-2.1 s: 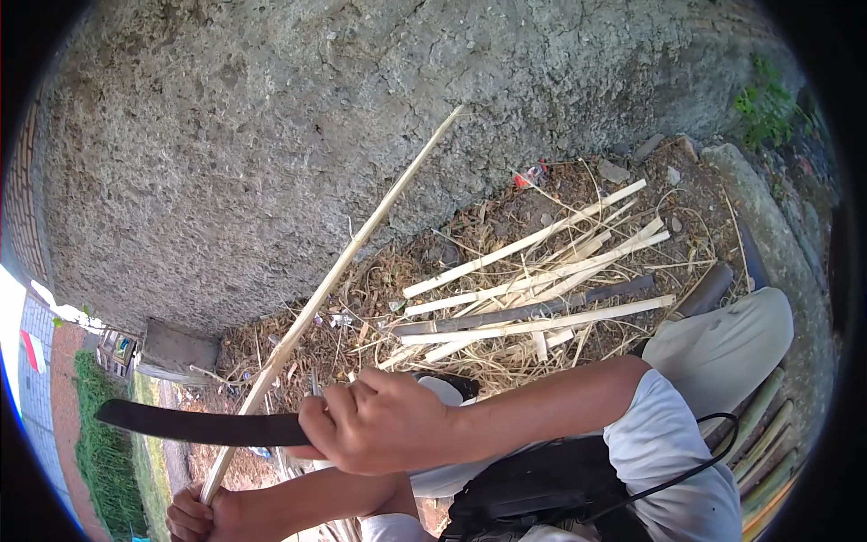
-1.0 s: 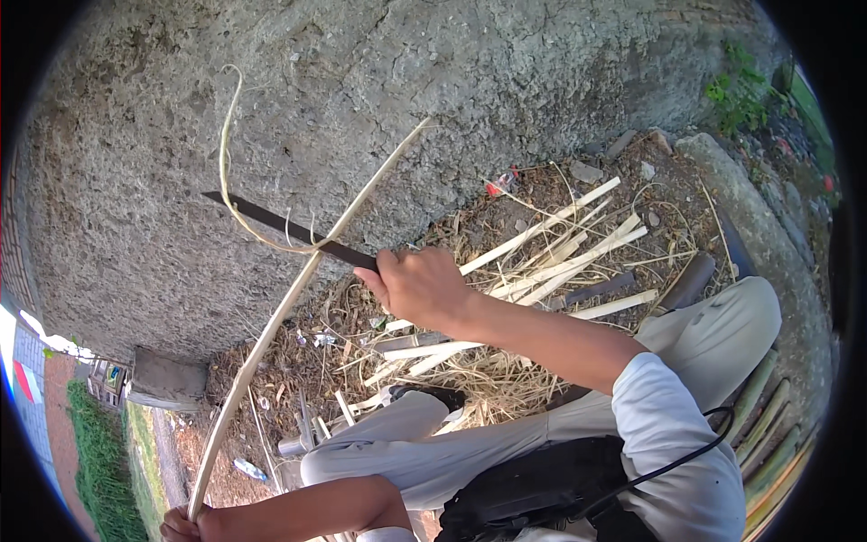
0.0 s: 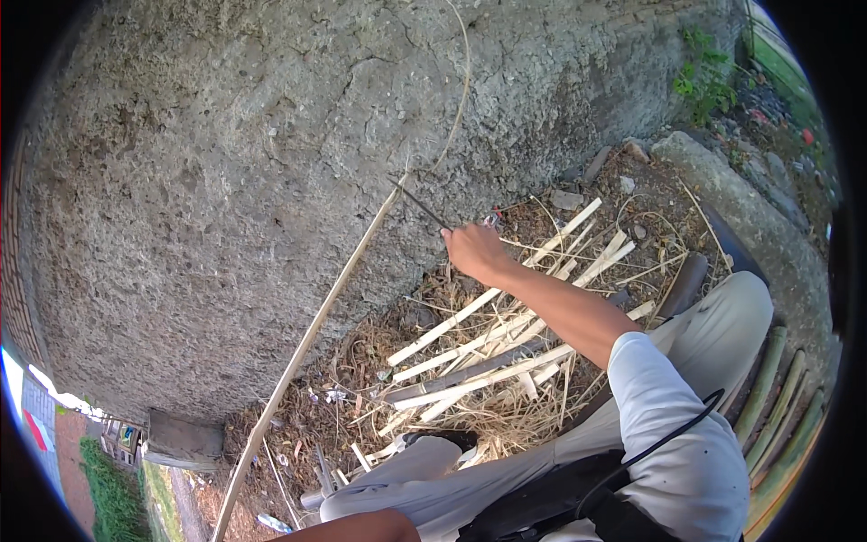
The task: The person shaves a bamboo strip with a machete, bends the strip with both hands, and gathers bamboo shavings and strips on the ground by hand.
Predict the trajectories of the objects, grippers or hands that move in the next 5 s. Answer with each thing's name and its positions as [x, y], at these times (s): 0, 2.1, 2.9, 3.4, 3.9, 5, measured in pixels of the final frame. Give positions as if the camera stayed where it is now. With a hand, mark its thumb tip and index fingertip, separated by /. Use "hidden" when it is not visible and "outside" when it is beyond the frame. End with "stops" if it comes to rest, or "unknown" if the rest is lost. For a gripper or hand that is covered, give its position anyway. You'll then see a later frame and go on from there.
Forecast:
dark-bladed machete: [431, 214] [353, 263] [325, 278] [371, 232] [430, 219] [421, 220]
long pale bamboo strip: [302, 346] hidden [295, 361] [295, 349] [302, 352] [282, 342]
right hand: [443, 226]/[461, 244] [392, 277]/[419, 276] [358, 296]/[385, 302] [399, 248]/[423, 254] [435, 222]/[453, 233] [439, 243]/[451, 265]

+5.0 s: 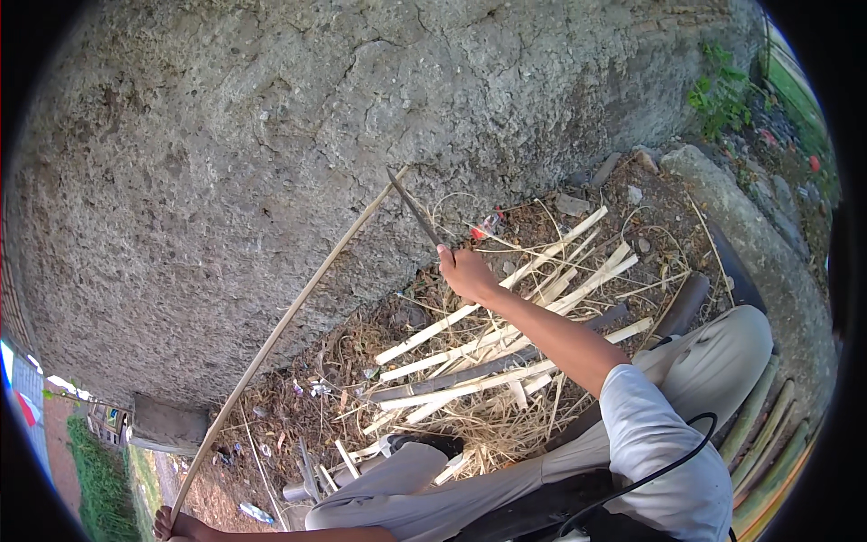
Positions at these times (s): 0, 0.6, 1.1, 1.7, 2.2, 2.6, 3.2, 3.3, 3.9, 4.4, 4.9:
dark-bladed machete: [423, 221] [425, 239] [395, 241] [400, 217] [413, 222] [435, 207] [433, 218] [456, 207] [334, 305] [335, 326] [316, 383]
long pale bamboo strip: [270, 341] [263, 358] [280, 357] [281, 344] [278, 353] [279, 353] [280, 352] [280, 348] [287, 351] [292, 364] [288, 398]
left hand: outside outside/[157, 536] outside outside outside outside outside outside outside outside outside/[182, 536]
right hand: [440, 246]/[451, 270] [436, 251]/[441, 279] [428, 257]/[451, 268] [427, 233]/[445, 240] [444, 229]/[462, 238] [452, 231]/[470, 240] [464, 227]/[481, 235] [472, 226]/[488, 235] [392, 307]/[414, 305] [389, 325]/[407, 313] [372, 382]/[400, 363]

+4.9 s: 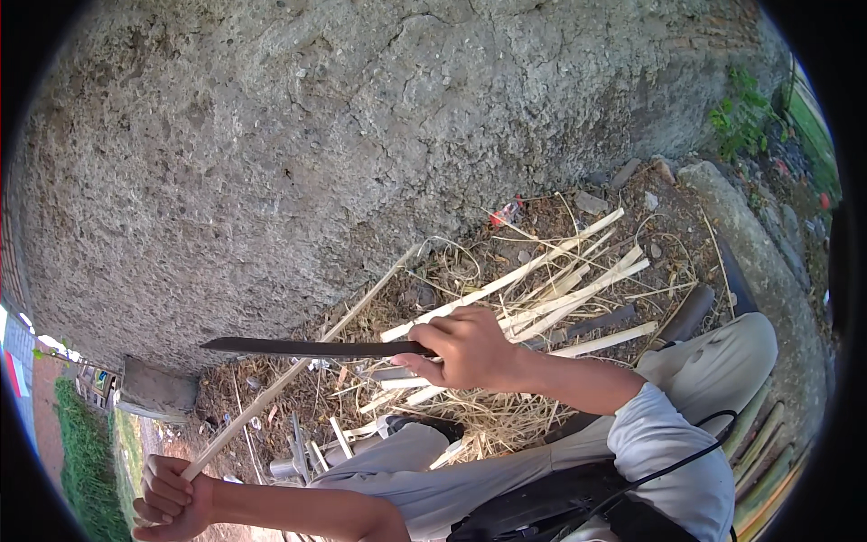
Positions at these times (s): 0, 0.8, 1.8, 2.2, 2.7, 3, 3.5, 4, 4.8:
dark-bladed machete: [336, 350] [533, 182] [600, 276] [545, 298] [458, 351] [497, 346] [436, 354] [509, 316] [524, 318]
long pale bamboo strip: [298, 366] [377, 407] [428, 389] [430, 404] [426, 416] [441, 409] [434, 393] [410, 376] [422, 378]
left hand: [136, 524]/[171, 516] [127, 526]/[182, 525] [116, 493]/[189, 508] [116, 483]/[170, 483] [141, 522]/[200, 528] [152, 532]/[209, 539] [140, 513]/[189, 520] [115, 442]/[162, 460] [132, 456]/[186, 463]
right hand: [400, 352]/[427, 335] [564, 228]/[587, 239] [591, 282]/[582, 303] [561, 312]/[551, 334] [504, 385]/[507, 400] [518, 366]/[516, 391] [505, 367]/[509, 384] [524, 335]/[534, 362] [537, 332]/[542, 345]

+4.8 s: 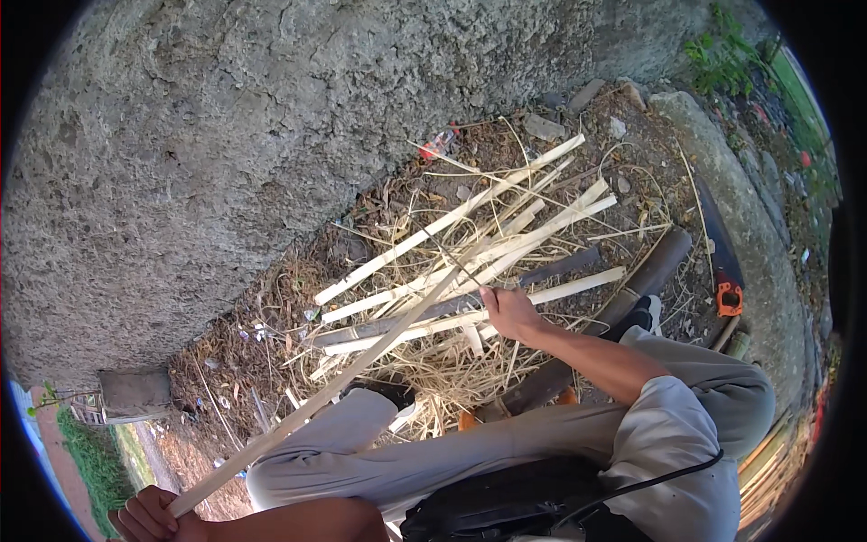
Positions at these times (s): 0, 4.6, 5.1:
dark-bladed machete: [466, 272] [475, 319] [479, 308]
long pale bamboo strip: [332, 388] [307, 443] [308, 452]
right hand: [481, 290]/[490, 302] [487, 336]/[502, 344] [498, 317]/[522, 327]

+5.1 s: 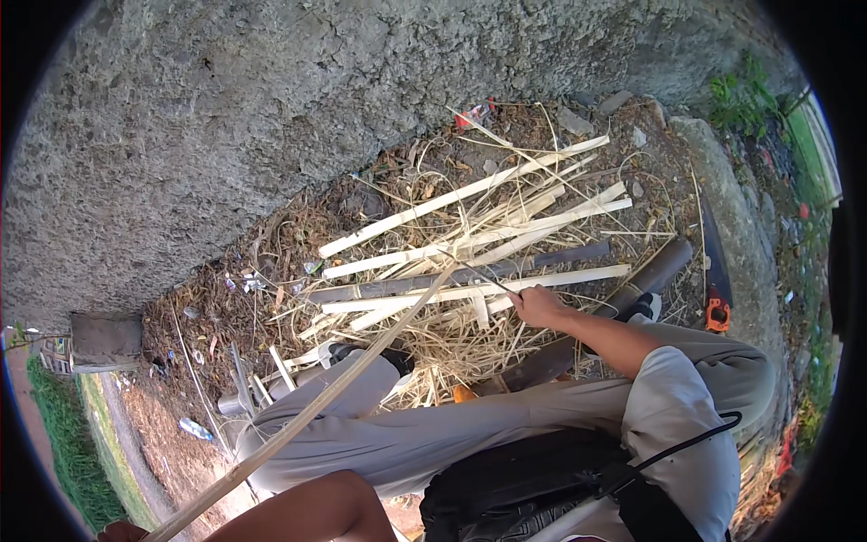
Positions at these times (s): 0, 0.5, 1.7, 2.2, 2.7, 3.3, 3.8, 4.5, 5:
dark-bladed machete: [490, 280] [471, 286] [488, 288] [498, 285] [495, 279] [494, 281] [491, 274] [489, 279] [472, 281]
long pale bamboo strip: [317, 407] [321, 418] [318, 394] [313, 390] [308, 387] [275, 394] [245, 365] [271, 362] [286, 390]
right hand: [510, 291]/[529, 306] [489, 310]/[505, 323] [500, 302]/[517, 323] [515, 302]/[534, 314] [510, 295]/[526, 308] [507, 294]/[527, 313] [509, 282]/[518, 307] [513, 295]/[530, 314] [490, 295]/[505, 309]

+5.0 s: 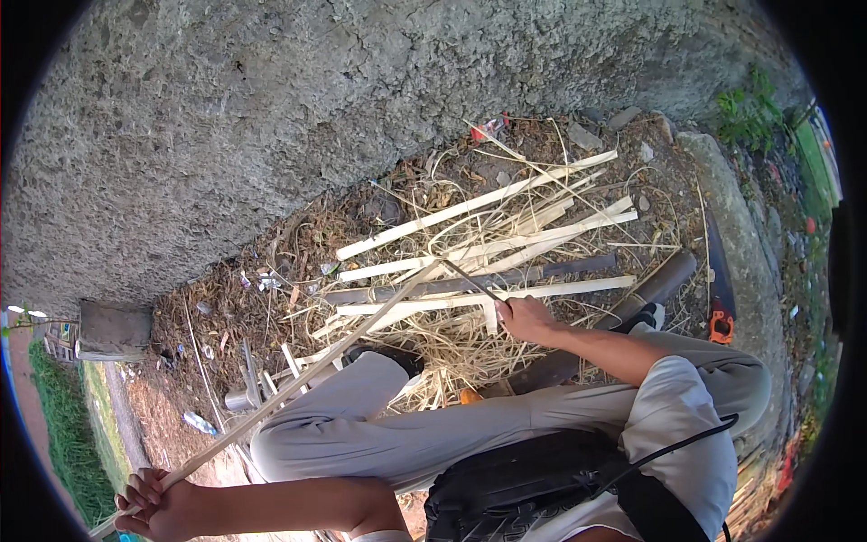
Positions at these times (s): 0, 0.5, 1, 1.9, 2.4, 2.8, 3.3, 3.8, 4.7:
dark-bladed machete: [482, 287] [474, 287] [471, 290] [414, 301] [433, 301] [485, 288] [473, 294] [475, 283] [502, 224]
long pale bamboo strip: [301, 381] [314, 387] [307, 360] [286, 374] [281, 371] [292, 380] [302, 390] [291, 382] [306, 360]
left hand: [116, 513]/[121, 491] outside/[129, 512] [105, 490]/[121, 465] [106, 489]/[124, 469] [108, 479]/[127, 459] [109, 495]/[120, 469] [114, 525]/[121, 497] [118, 509]/[127, 481] outside
right hand: [499, 302]/[513, 316] [495, 300]/[511, 316] [487, 304]/[501, 319] [462, 317]/[475, 324] [474, 313]/[487, 325] [508, 296]/[525, 309] [494, 299]/[502, 322] [485, 288]/[503, 309] [506, 221]/[495, 243]

